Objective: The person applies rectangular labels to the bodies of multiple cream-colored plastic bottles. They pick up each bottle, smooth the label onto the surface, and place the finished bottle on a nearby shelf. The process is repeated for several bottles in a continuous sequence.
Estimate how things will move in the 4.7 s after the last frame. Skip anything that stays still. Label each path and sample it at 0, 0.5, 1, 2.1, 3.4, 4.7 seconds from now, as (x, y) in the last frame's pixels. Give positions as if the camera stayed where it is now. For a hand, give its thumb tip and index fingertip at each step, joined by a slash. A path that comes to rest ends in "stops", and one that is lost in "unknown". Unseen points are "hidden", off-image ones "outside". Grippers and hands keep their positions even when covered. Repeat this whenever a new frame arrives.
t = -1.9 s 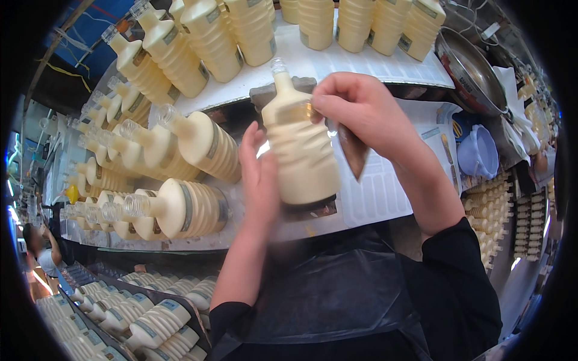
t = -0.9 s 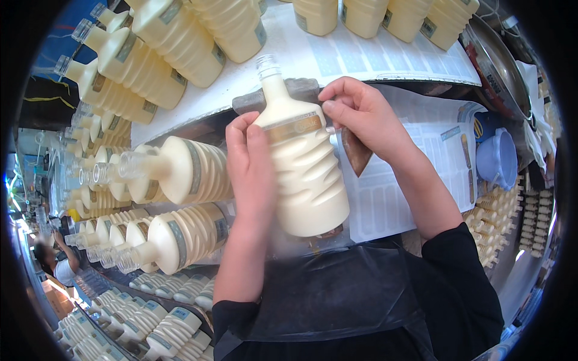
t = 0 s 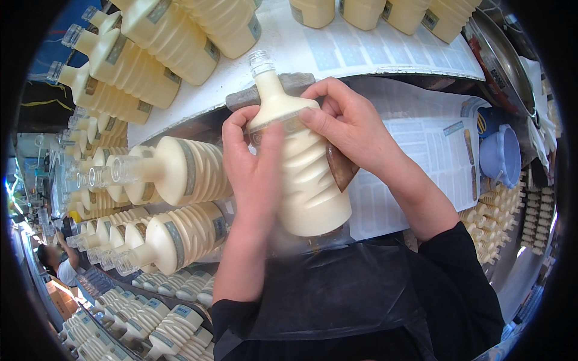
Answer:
brown flat scraper: (340, 167) (350, 163) (344, 166) (348, 164) (352, 159) (340, 168)
left hand: (275, 124)/(256, 112) (274, 126)/(259, 111) (275, 125)/(263, 109) (271, 124)/(260, 108) (242, 122)/(252, 108) (269, 119)/(261, 108)
right hand: (303, 115)/(309, 104) (304, 113)/(307, 99) (304, 112)/(307, 104) (308, 106)/(304, 104) (318, 100)/(303, 101) (295, 121)/(312, 106)

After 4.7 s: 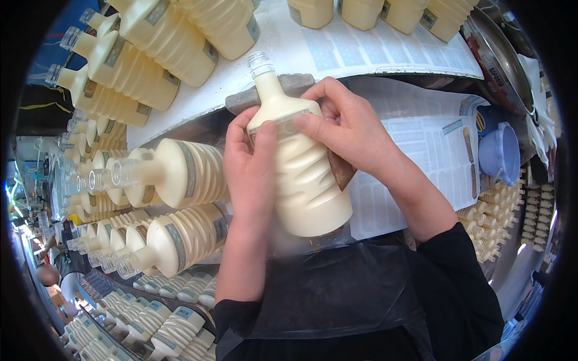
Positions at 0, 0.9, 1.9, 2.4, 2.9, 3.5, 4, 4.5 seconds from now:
brown flat scraper: (340, 169) (326, 121) (346, 167) (352, 159) (362, 174) (355, 161) (347, 165) (308, 123)
gold rectangular label: (284, 126) (280, 130) (284, 127) (289, 124) (300, 120) (288, 124) (285, 125) (273, 131)
left hand: (269, 120)/(261, 109) (247, 124)/(255, 110) (252, 121)/(257, 116) (246, 131)/(254, 117) (304, 154)/(262, 123) (245, 127)/(254, 116) (240, 123)/(254, 117) (244, 119)/(255, 114)
right hand: (295, 122)/(311, 107) (332, 107)/(325, 87) (301, 112)/(303, 107) (317, 110)/(312, 100) (324, 133)/(321, 115) (316, 108)/(314, 100) (310, 112)/(309, 104) (318, 127)/(318, 97)

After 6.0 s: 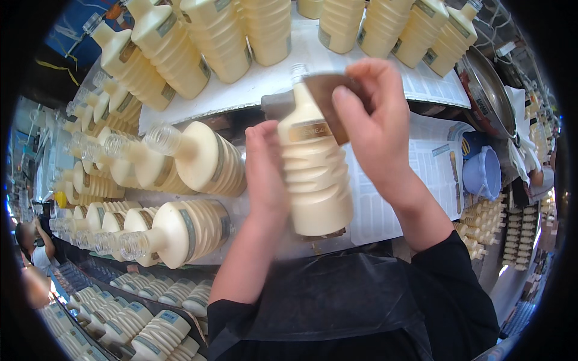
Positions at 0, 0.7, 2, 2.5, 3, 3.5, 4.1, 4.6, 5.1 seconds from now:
cream ribbed bottle: (314, 165) (317, 190) (315, 165) (313, 163) (304, 167) (300, 166) stops
brown flat scraper: (334, 102) (281, 89) (341, 99) (345, 101) (322, 125) (422, 158) hidden hidden (463, 157)
gold rectangular label: (310, 132) hidden (308, 133) (308, 132) (297, 130) (288, 129) (285, 128) (284, 122) (284, 123)
gray-green label with gold crest: hidden hidden hidden hidden (479, 141) (472, 138) (465, 135) (473, 133) (476, 137)
left hand: (254, 126)/(280, 123) (273, 128)/(283, 119) (321, 172)/(269, 118) (322, 184)/(273, 131) (311, 186)/(264, 145) (306, 198)/(260, 157) (306, 193)/(259, 156) (298, 192)/(259, 152) (297, 193)/(259, 152)
right hand: (330, 103)/(332, 85) (292, 106)/(291, 78) (344, 99)/(347, 77) (348, 102)/(351, 77) (337, 136)/(332, 122) (432, 134)/(435, 124) (454, 125)/(455, 123) (456, 121)/(458, 119) (461, 126)/(462, 124)

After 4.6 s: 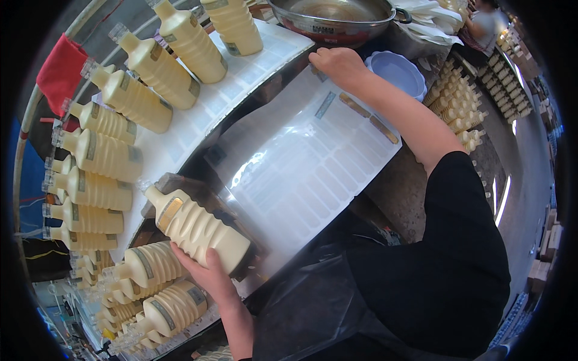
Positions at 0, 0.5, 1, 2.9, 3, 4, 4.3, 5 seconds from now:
brown flat scraper: hidden (356, 90) (343, 52) (283, 261) (283, 260) (282, 251) stops
gray-green label with gold crest: (319, 72) (324, 74) (320, 36) (204, 300) (205, 299) (211, 280) (211, 281) (209, 287)
left hand: (209, 251)/(173, 240) (210, 251)/(174, 240) (209, 253)/(174, 242) (226, 255)/(193, 247) (221, 254)/(193, 246) (210, 259)/(193, 248) (209, 259)/(193, 248) (214, 263)/(198, 250)
right hand: (323, 66)/(322, 63) (328, 66)/(329, 63) (328, 18)/(332, 18) (241, 234)/(245, 235) (242, 233)/(246, 235) (235, 237)/(232, 215) stops

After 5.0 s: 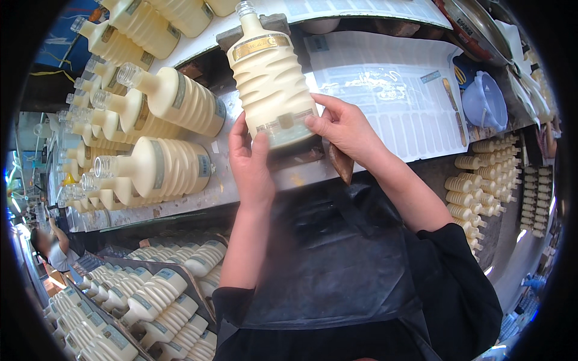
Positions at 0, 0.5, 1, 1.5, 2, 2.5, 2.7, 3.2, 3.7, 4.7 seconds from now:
brown flat scraper: (340, 162) (349, 157) (361, 148) (375, 149) (369, 169) (362, 166) (356, 162) (341, 163) (342, 163) (309, 128)
gray-green label with gold crest: (287, 129) (289, 128) (298, 122) (300, 123) (272, 130) (278, 131) (284, 133) (287, 133) (288, 132) (282, 135)
left hand: (263, 132)/(246, 112) (276, 139)/(248, 112) (299, 139)/(254, 111) (297, 142)/(257, 113) (269, 143)/(253, 117) (275, 144)/(248, 118) (275, 147)/(248, 121) (260, 133)/(251, 119) (261, 134)/(252, 118) (249, 131)/(245, 114)
right hand: (304, 120)/(306, 98) (316, 105)/(311, 98) (330, 97)/(319, 104) (339, 103)/(325, 100) (334, 127)/(311, 107) (331, 123)/(312, 106) (329, 117)/(314, 107) (306, 117)/(302, 109) (307, 117)/(304, 108) (320, 137)/(316, 118)

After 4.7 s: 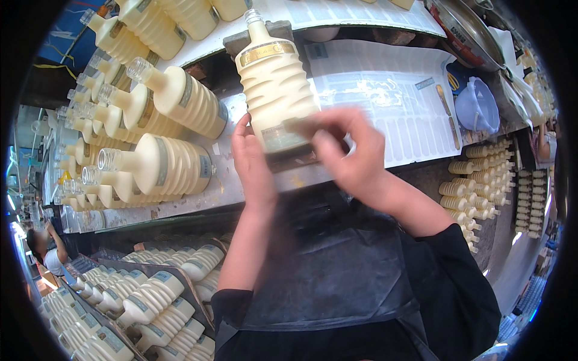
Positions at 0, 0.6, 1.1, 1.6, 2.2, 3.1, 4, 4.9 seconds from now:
brown flat scraper: (312, 129) (330, 120) (289, 135) hidden hidden (307, 134) (326, 130) (269, 149)
gray-green label with gold crest: (284, 136) (291, 133) (281, 138) (296, 130) (299, 130) (279, 137) (292, 135) (304, 124)
left hand: (252, 132)/(248, 116) (260, 128)/(247, 112) (257, 129)/(251, 112) (248, 134)/(256, 119) (241, 137)/(259, 120) (281, 129)/(244, 113) (263, 129)/(245, 115) (290, 140)/(260, 115)
right hand: (321, 138)/(319, 120) (335, 120)/(337, 99) (313, 152)/(302, 144) (286, 181)/(274, 172) (280, 191)/(274, 186) (317, 136)/(316, 113) (335, 125)/(331, 106) (297, 172)/(285, 163)

